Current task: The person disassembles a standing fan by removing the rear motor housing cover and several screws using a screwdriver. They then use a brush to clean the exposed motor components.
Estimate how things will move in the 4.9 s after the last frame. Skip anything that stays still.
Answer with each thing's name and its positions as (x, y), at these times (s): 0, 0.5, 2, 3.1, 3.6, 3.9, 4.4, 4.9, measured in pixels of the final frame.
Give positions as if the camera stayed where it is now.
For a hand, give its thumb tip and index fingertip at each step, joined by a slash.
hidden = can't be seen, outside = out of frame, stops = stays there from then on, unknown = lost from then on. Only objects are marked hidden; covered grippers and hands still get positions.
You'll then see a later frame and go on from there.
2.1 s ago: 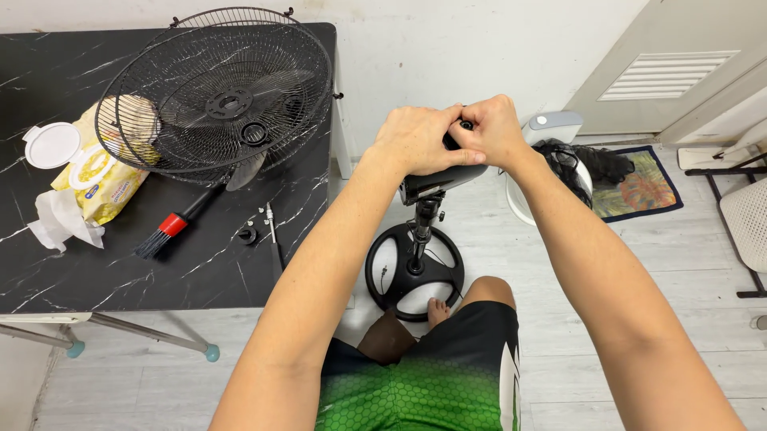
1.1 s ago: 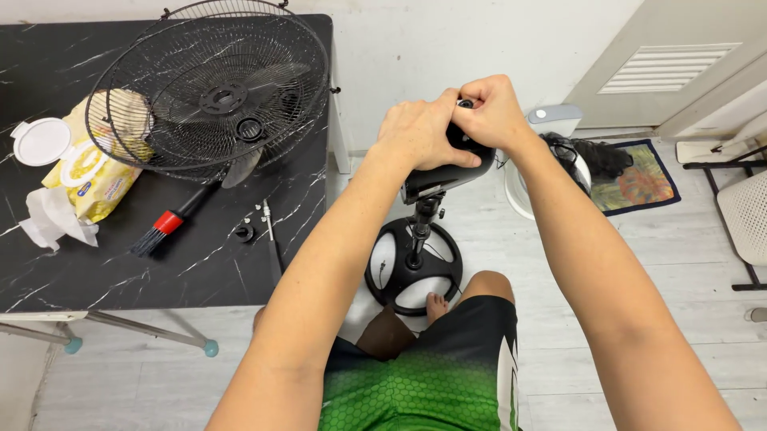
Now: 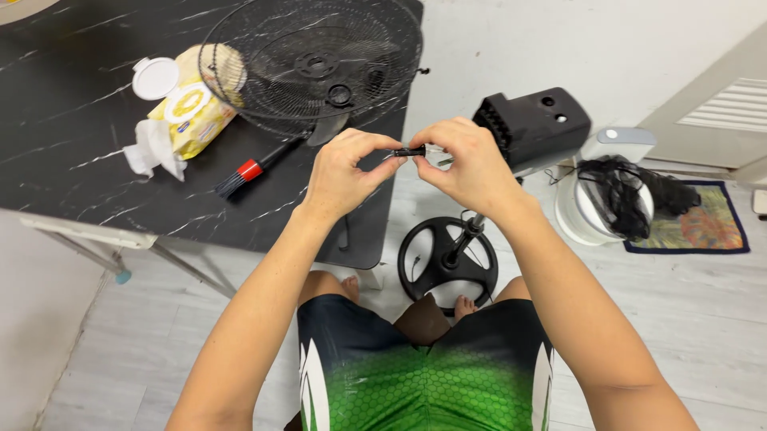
black standing fan with motor head: (527, 138) (527, 138) (527, 138) (526, 162) stops
black vented motor cover plate: (491, 127) (491, 127) (491, 127) (494, 145) (491, 149) (492, 149) (497, 147) (514, 144)
small black oscillation knob: (410, 151) (323, 165) hidden (331, 186) stops
left hand: (401, 162)/(398, 146) (304, 177)/(303, 164) (397, 149)/(395, 140) (497, 192)/(505, 102) (486, 195)/(487, 105) (486, 194)/(487, 104) (487, 194)/(496, 101) (483, 196)/(492, 92)
right hand: (417, 161)/(414, 145) (329, 174)/(313, 156) (397, 165)/(397, 136) (503, 201)/(502, 120) (498, 199)/(492, 114) (500, 200)/(492, 115) (500, 197)/(491, 118) (507, 194)/(502, 103)

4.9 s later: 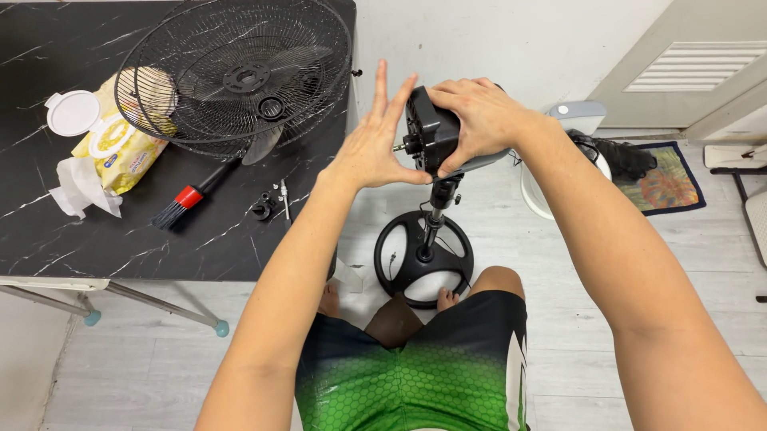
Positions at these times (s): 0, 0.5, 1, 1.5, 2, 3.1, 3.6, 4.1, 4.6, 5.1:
black standing fan with motor head: (458, 141) (454, 137) (456, 139) (454, 135) (456, 134) (446, 120) (433, 118) (438, 106) (438, 106) (433, 102)
black-handled screwdriver: (286, 204) (286, 204) (286, 204) (286, 204) (286, 204) (274, 215) (305, 219) (399, 241) (405, 231) (436, 213)
left hand: (421, 185)/(408, 79) (414, 150)/(404, 133) (480, 365)/(499, 350) (481, 335)/(499, 321) (409, 177)/(415, 164) (308, 223)/(284, 220) (323, 217)/(308, 210) (400, 226)/(386, 222) (416, 140)/(399, 121) (469, 107)/(455, 75)
right hand: (445, 179)/(424, 89) (437, 180)/(427, 97) (433, 178)/(430, 99) (430, 180)/(429, 97) (454, 173)/(422, 104) (450, 136)/(427, 108) (446, 139)/(418, 114) (444, 185)/(444, 183) (414, 188)/(394, 187) (417, 186)/(401, 177)

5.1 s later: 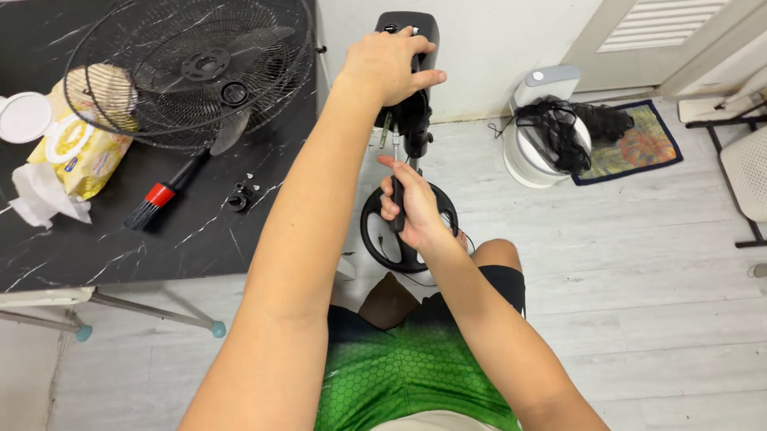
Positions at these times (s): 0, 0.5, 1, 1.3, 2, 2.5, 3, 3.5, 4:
left hand: (442, 79)/(426, 48) (446, 79)/(427, 45) (446, 82)/(426, 47) (445, 82)/(426, 46) (446, 87)/(429, 50) (441, 87)/(430, 50) (434, 87)/(431, 52) (430, 89)/(428, 55) (428, 90)/(429, 56)
right hand: (397, 165)/(380, 158) (396, 159)/(380, 154) (395, 159)/(378, 154) (402, 162)/(379, 162) (396, 172)/(379, 164) (401, 167)/(378, 161) (394, 178)/(380, 181) (395, 172)/(383, 171) (390, 167)/(379, 167)

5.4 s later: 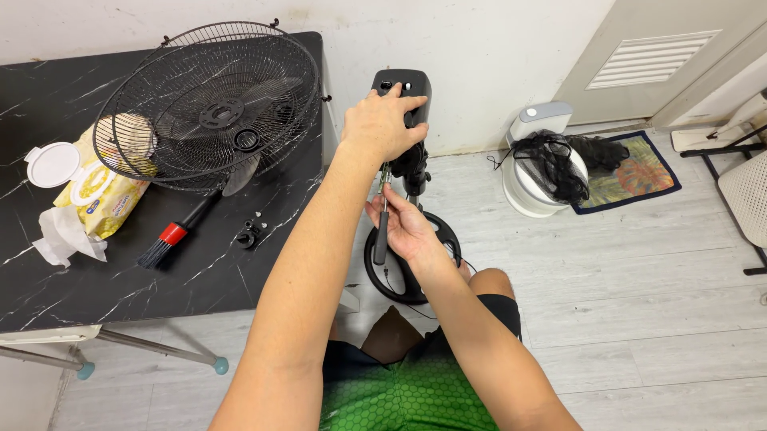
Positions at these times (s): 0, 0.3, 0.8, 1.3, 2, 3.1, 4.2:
right hand: (388, 187)/(386, 192) (388, 184)/(375, 182) (386, 178)/(373, 177) (394, 177)/(381, 176) (401, 166)/(388, 162) (395, 163)/(388, 169) (396, 161)/(391, 171)

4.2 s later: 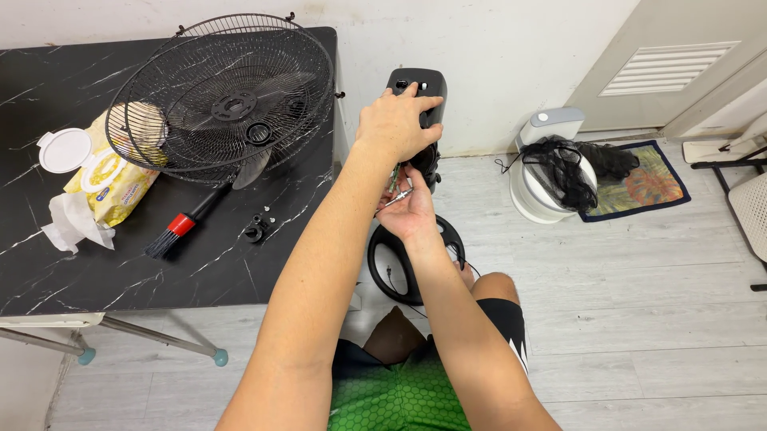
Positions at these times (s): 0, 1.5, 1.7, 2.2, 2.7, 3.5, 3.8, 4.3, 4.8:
black vented motor cover plate: (421, 159) (421, 159) (421, 159) (421, 159) (421, 159) (421, 159) (421, 159) (421, 159) (394, 146)
black-handled screwdriver: (385, 206) (391, 207) (375, 218) (333, 249) (309, 245) (282, 249) (279, 250) stops
left hand: (436, 131)/(437, 99) (434, 135)/(430, 89) (440, 140)/(421, 87) (314, 189)/(315, 178) (260, 224)/(256, 213) (261, 234)/(257, 231) (260, 234)/(251, 226) (319, 180)/(299, 151) (378, 148)/(356, 123)
right hand: (407, 164)/(402, 174) (391, 175)/(389, 187) (376, 184)/(377, 195) (322, 189)/(325, 199) (296, 205)/(286, 201) (273, 205)/(278, 196) (276, 210)/(279, 198) (323, 195)/(324, 189) (412, 161)/(426, 140)

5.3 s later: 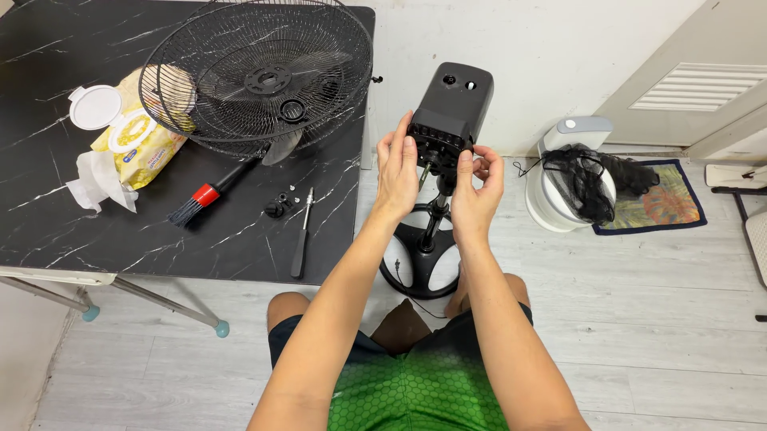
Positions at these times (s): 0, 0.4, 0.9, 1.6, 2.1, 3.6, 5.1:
black vented motor cover plate: (436, 151) (435, 157) (426, 168) (376, 203) (345, 197) (237, 210) (235, 209)
black-handled screwdriver: (303, 233) (303, 233) (303, 233) (303, 233) (303, 233) (303, 233) (314, 217)
red and black brush: (206, 195) (206, 195) (206, 195) (206, 195) (206, 195) (180, 178) (187, 178)
left hand: (407, 141)/(406, 117) (407, 136)/(409, 142) (387, 160)/(404, 150) (371, 216)/(344, 163) (310, 190)/(325, 173) (239, 218)/(219, 188) (319, 225)/(308, 206)
right hand: (463, 154)/(471, 150) (468, 162)/(463, 163) (445, 191)/(449, 182) (390, 231)/(397, 222) (347, 240)/(390, 167) (239, 250)/(262, 188) (342, 235)/(335, 228)

